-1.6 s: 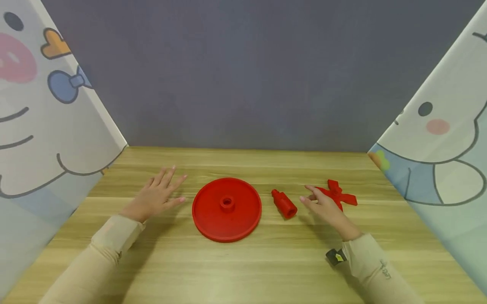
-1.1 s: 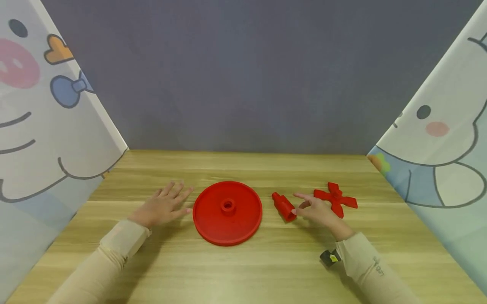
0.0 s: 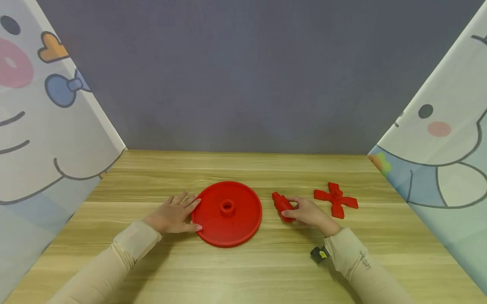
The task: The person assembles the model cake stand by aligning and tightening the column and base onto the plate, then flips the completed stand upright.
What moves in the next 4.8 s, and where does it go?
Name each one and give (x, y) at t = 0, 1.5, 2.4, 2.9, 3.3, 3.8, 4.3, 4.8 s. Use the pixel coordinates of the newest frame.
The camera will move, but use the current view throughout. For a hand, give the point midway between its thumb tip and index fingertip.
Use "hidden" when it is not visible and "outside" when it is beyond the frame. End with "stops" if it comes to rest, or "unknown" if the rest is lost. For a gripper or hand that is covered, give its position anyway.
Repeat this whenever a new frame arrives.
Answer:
red cylindrical column: (284, 207) (279, 197) (262, 193) (249, 187) (241, 189) (237, 193) stops
right hand: (285, 210) (288, 198) (270, 196) (257, 189) (247, 189) (241, 190) (239, 190) (236, 191)

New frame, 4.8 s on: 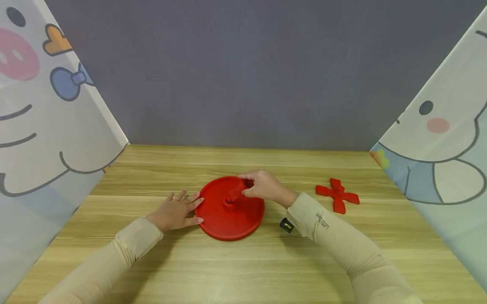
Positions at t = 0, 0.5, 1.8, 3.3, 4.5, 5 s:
right hand: (239, 186) (234, 188) (223, 191) (226, 190) (232, 181) (230, 190)

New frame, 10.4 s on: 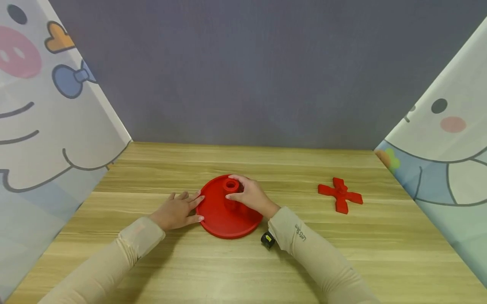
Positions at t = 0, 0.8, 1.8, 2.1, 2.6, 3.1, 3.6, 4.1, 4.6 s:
red cross-shaped base: (340, 193) (340, 193) (340, 193) (340, 193) (340, 193) (340, 193) (340, 194) (337, 192) (322, 190)
right hand: (225, 188) (235, 183) (293, 179) (304, 181) (326, 189) (341, 199) (349, 208) (343, 211) (335, 205)

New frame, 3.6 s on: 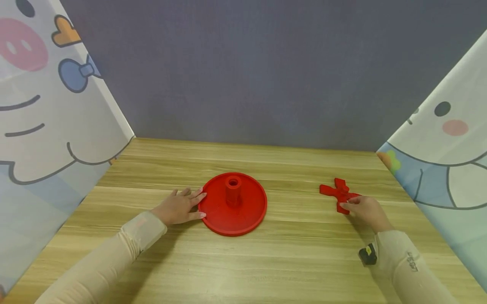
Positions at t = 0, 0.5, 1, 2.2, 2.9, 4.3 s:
red cross-shaped base: (342, 194) (339, 193) (324, 190) (309, 191) (305, 187) (264, 166)
right hand: (350, 209) (344, 211) (336, 205) (322, 200) (321, 191) (275, 178)

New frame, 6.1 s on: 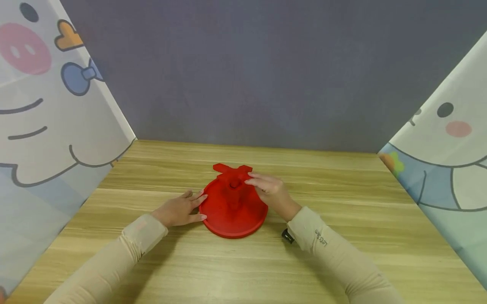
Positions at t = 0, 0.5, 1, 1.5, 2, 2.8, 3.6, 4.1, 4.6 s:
right hand: (249, 185) (246, 190) (246, 195) (254, 176) (232, 180) (227, 183) (232, 181) (233, 172) (228, 185)

